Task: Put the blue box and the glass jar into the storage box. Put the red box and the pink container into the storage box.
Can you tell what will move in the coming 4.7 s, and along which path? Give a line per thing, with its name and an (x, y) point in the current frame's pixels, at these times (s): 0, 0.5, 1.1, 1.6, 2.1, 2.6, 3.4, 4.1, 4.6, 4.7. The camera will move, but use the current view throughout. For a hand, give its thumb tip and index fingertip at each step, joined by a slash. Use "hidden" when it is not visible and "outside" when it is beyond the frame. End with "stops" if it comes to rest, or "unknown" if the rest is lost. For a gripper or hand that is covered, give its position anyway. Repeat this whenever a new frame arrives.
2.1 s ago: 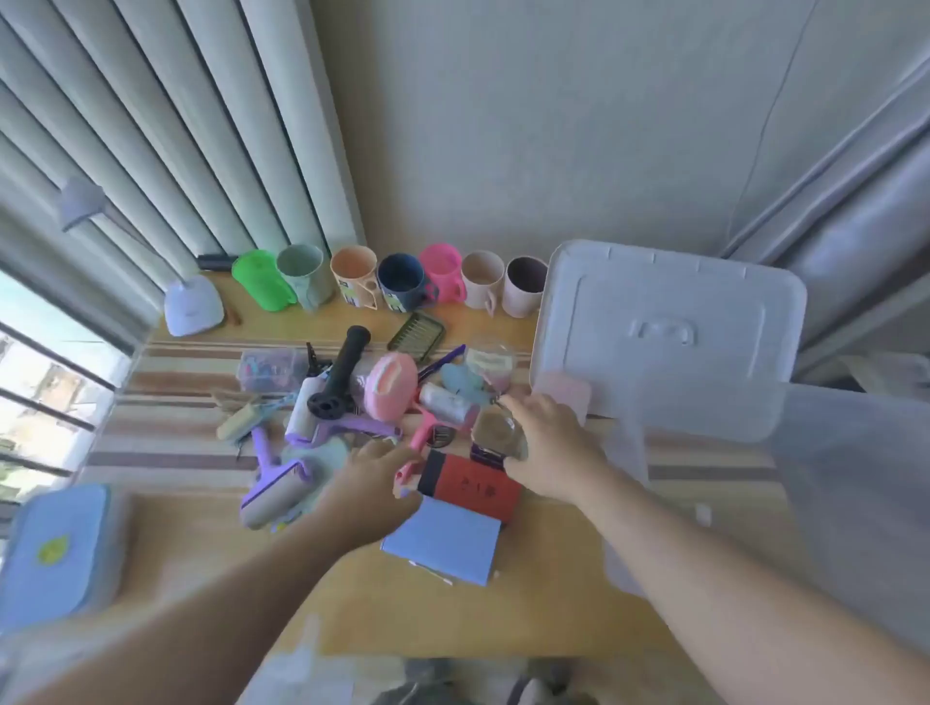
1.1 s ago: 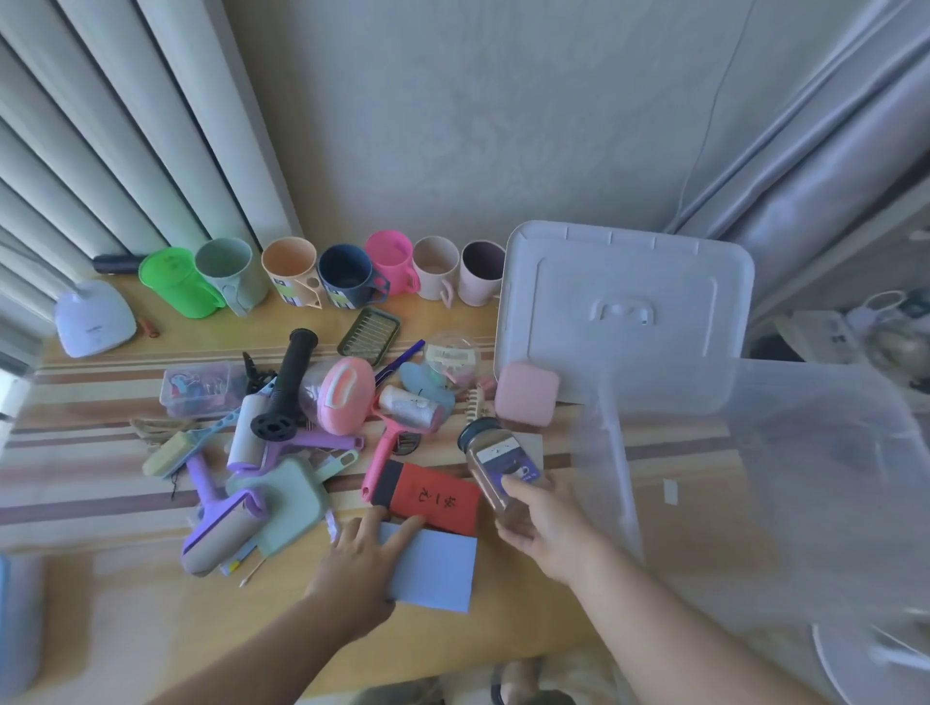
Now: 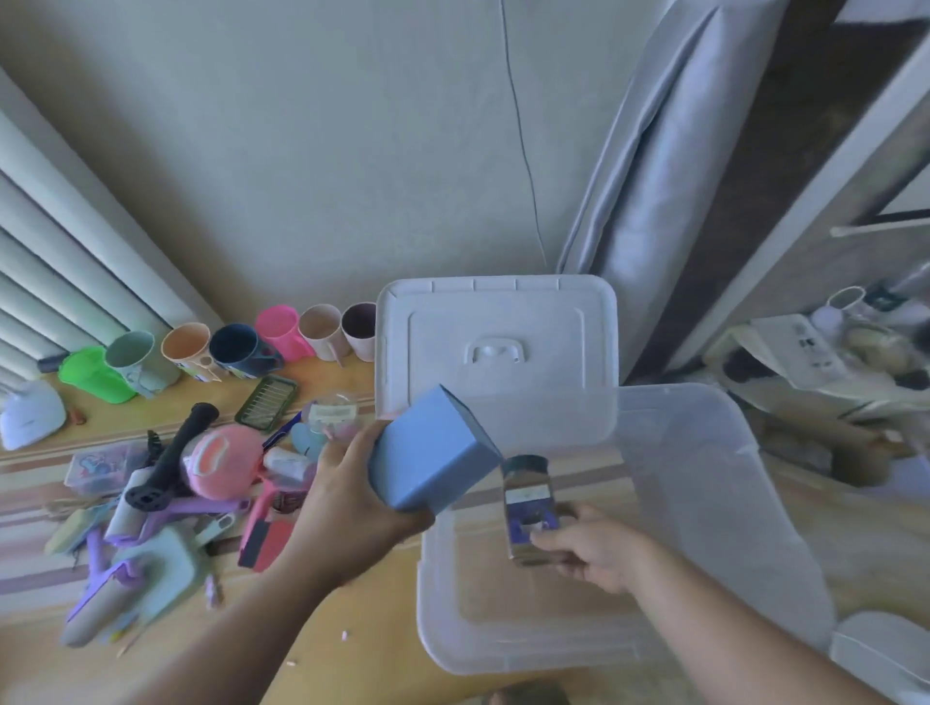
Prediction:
blue box: (433, 452) (430, 451) (562, 496) (566, 487) (524, 505) (527, 485) stops
glass jar with brown powder: (530, 510) (479, 497) (477, 504) stops
red box with black end: (266, 544) (266, 544) (266, 544) (266, 544) (266, 544) (266, 544) (256, 535) (575, 500) (493, 589) (492, 584)
round pink and clear container: (222, 461) (222, 461) (222, 461) (222, 461) (222, 461) (222, 461) (214, 467) (442, 474) (477, 475) (478, 476)
left hand: (432, 522)/(394, 422) (425, 526)/(384, 432) (525, 528)/(535, 445) (486, 558)/(504, 513) (312, 607)/(307, 560) (184, 528)/(177, 484) (205, 501)/(204, 439) (436, 519)/(422, 421) (480, 520)/(459, 425) (483, 521)/(460, 429)
right hand: (528, 546)/(534, 518) (477, 529)/(494, 524) (612, 553)/(589, 439) (578, 538)/(601, 495) (499, 527)/(550, 468) (393, 467)/(382, 441) (273, 581)/(263, 486) (592, 550)/(586, 476) (516, 612)/(504, 559) (519, 592)/(512, 564)

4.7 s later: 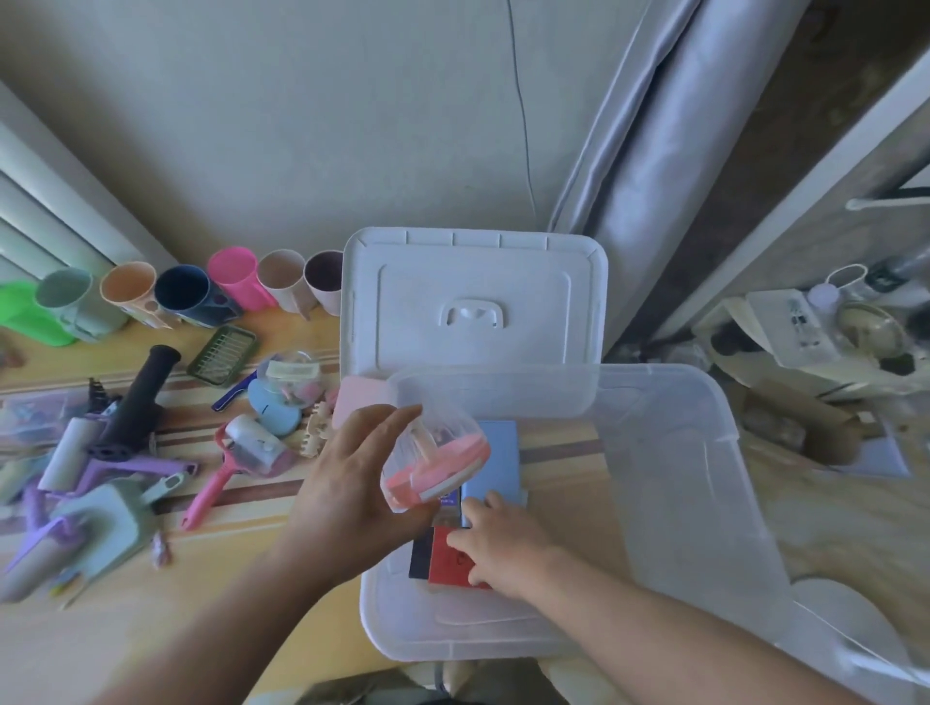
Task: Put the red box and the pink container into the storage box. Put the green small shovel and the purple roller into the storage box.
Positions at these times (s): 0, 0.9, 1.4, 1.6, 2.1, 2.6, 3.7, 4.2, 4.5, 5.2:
round pink and clear container: (434, 458) (525, 507) (451, 463) (439, 454) stops
small green shovel: (106, 520) (106, 520) (106, 520) (106, 520) (106, 520) (106, 520) (112, 534) (205, 548) (256, 546) (178, 503)
purple lint roller with brownish roll: (39, 552) (39, 552) (39, 552) (39, 552) (39, 552) (39, 552) (39, 552) (39, 552) (162, 544) (175, 516)
left hand: (435, 510)/(417, 407) (483, 531)/(534, 507) (363, 486)/(367, 432) (300, 516)/(300, 465) (162, 520)/(168, 481) (68, 566)/(70, 505) (127, 561)/(91, 491) (175, 601)/(166, 494) (114, 611)/(123, 516) (101, 566)/(107, 534)
right hand: (477, 568)/(472, 540) (509, 548)/(528, 453) (437, 514)/(459, 428) (422, 506)/(446, 418) (397, 448)/(399, 406) (226, 478)/(232, 436) (186, 528)/(193, 509) (208, 575)/(230, 550) (296, 575)/(298, 551) (231, 547)/(237, 522)

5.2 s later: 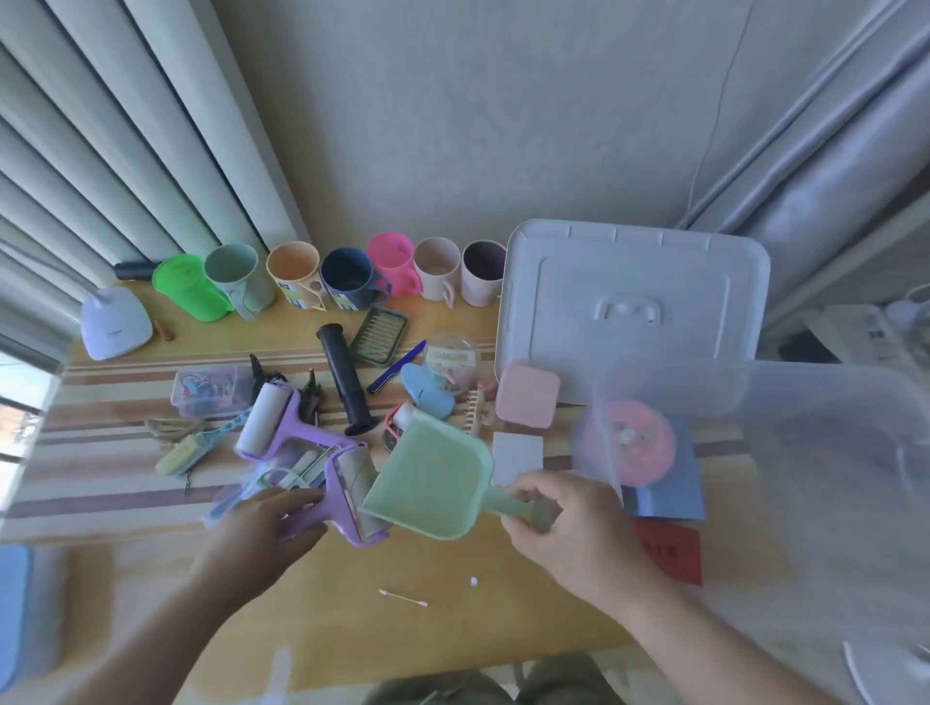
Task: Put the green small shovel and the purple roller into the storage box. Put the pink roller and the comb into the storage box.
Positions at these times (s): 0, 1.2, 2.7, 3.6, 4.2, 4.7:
small green shovel: (434, 477) (731, 473) stops
purple lint roller with brownish roll: (349, 494) (757, 543) (789, 543) stops
pink lint roller: (397, 424) (397, 424) (397, 424) (345, 485) (568, 314) (755, 524)
cream claw comb: (475, 410) (475, 410) (475, 410) (461, 425) (762, 337) (815, 471)
left hand: (318, 538)/(320, 507) (734, 540)/(734, 528) (403, 490)/(385, 462) (318, 555)/(313, 538) (524, 367)/(524, 328) (732, 533)/(727, 531)
right hand: (508, 522)/(509, 497) (817, 484)/(806, 491) (649, 425)/(634, 405) (471, 439)/(465, 422) (748, 350)/(770, 336) (826, 477)/(815, 470)

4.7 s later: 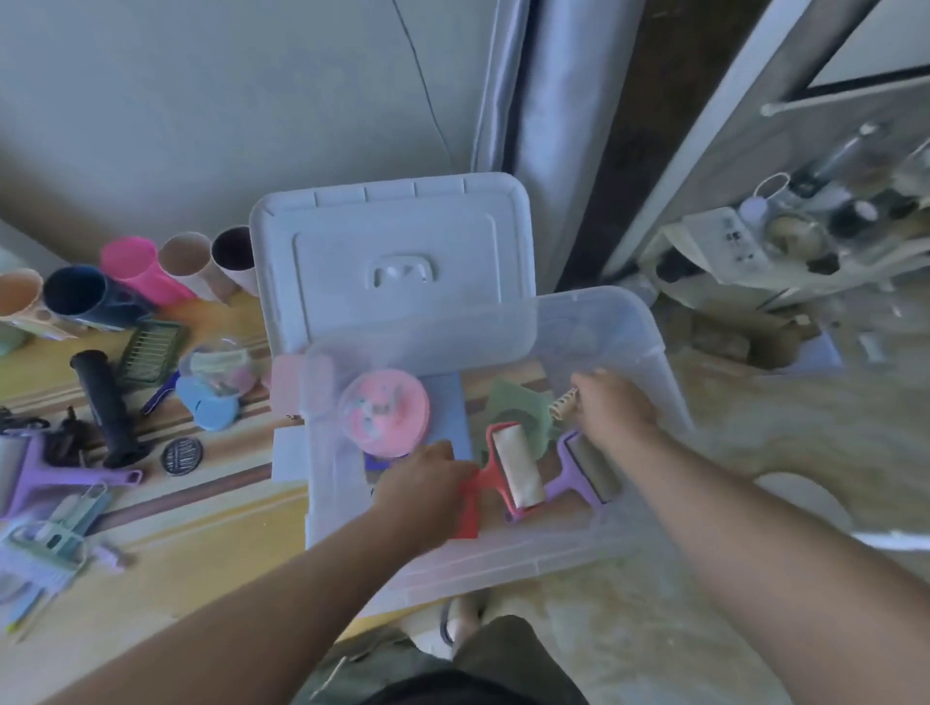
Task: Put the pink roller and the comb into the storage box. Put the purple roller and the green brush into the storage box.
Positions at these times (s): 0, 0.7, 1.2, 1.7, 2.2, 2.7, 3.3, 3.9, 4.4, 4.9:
pink lint roller: (510, 468) (560, 475) (551, 474) hidden hidden hidden (555, 477) stops
purple lint roller with white roll: (17, 474) (17, 474) (17, 474) (17, 474) (49, 468) outside outside (423, 384) (467, 392) (511, 404)
small green brush with white bristles: (44, 549) (44, 549) (44, 549) (44, 549) (44, 549) (52, 560) (114, 434) (521, 408) (512, 413) (512, 413)
left hand: (464, 487)/(470, 484) (525, 485)/(521, 472) (497, 491)/(512, 477) (55, 477)/(70, 450) (22, 500)/outside outside outside (404, 402)/(388, 344) (473, 411)/(435, 393) (432, 472)/(446, 447)
right hand: (587, 403)/(580, 399) (577, 418)/(563, 390) (555, 444)/(542, 409) (235, 393)/(217, 365) (105, 522)/(97, 492) (95, 513)/(75, 501) (164, 457)/(163, 450) (563, 432)/(568, 438) (509, 428)/(517, 411) (551, 402)/(539, 399)

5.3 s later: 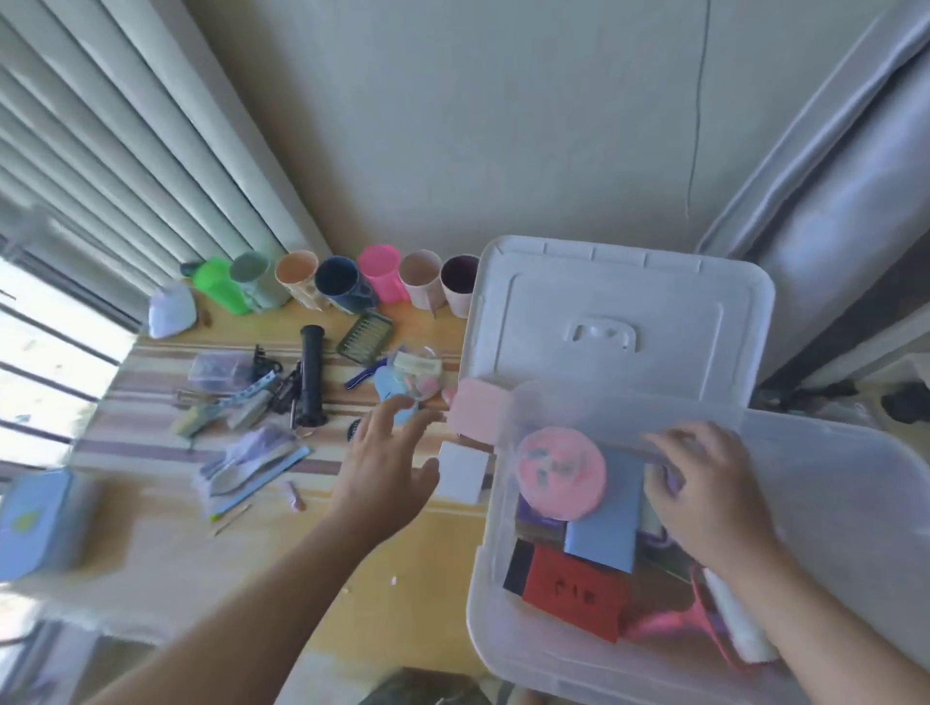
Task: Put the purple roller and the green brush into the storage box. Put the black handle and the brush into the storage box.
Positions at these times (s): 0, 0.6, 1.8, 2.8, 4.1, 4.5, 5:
black handle grip: (311, 375) (311, 375) (319, 395) (669, 520) (599, 610) stops
long blue-handled brush: (221, 406) (221, 406) (231, 396) (574, 399) (710, 504) (687, 504) (687, 504)
left hand: (430, 466)/(433, 418) (283, 430)/(288, 388) (203, 445)/(218, 421) (559, 488)/(557, 436) (570, 572)/(594, 516) (572, 554)/(590, 492) (359, 442)/(348, 388)
right hand: (661, 463)/(654, 439) (375, 417)/(376, 380) (314, 444)/(329, 413) (724, 605)/(705, 558) (757, 533)/(738, 510) (684, 516)/(677, 478) (470, 436)/(471, 389)

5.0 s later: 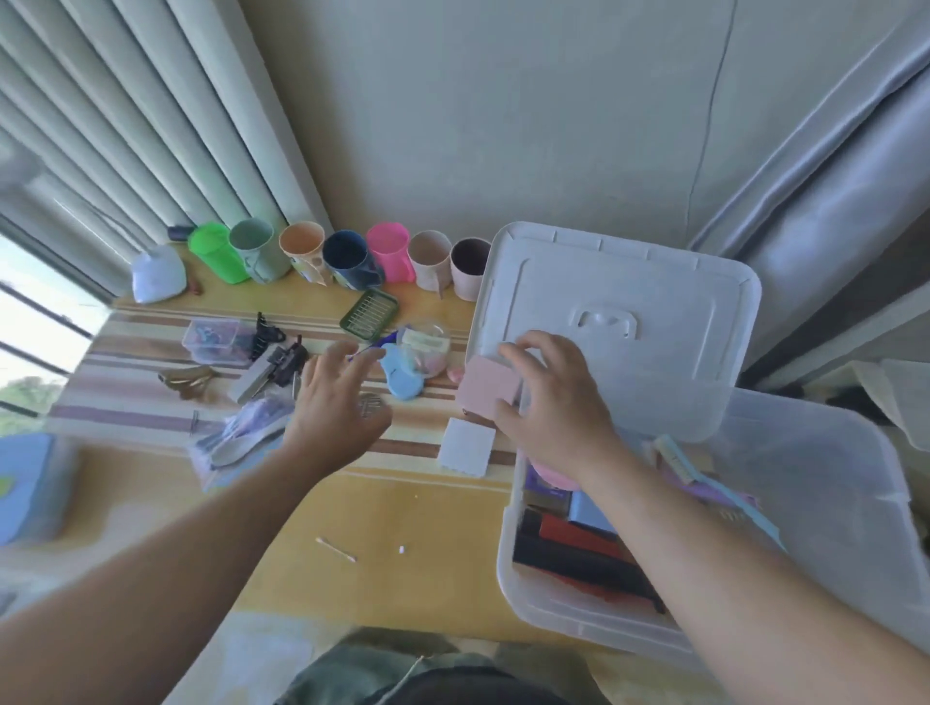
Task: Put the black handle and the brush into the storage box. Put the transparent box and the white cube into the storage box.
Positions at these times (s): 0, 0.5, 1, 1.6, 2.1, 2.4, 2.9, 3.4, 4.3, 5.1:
plastic bag of pastel utensils: (241, 440) (260, 431) (251, 421) (277, 420) (312, 422) (357, 378) (748, 498) (717, 478) (756, 484) hidden
small transparent box of clips: (219, 340) (219, 340) (219, 340) (219, 340) (211, 326) (276, 370) (591, 471) (644, 531) (608, 546) hidden
left hand: (387, 409)/(378, 356) (227, 470)/(220, 426) (217, 448)/(225, 429) (212, 353)/(223, 300) (199, 356)/(211, 303) (260, 414)/(274, 338) (569, 527)/(592, 430) (630, 571)/(648, 495) (604, 561)/(624, 498) (243, 412)/(249, 374)
right hand: (505, 404)/(506, 360) (289, 437)/(293, 400) (274, 450)/(255, 398) (284, 441)/(297, 413) (305, 449)/(334, 416) (344, 415)/(389, 367) (765, 545)/(772, 507) (731, 504)/(738, 466) (633, 551)/(628, 477) (430, 450)/(431, 419)

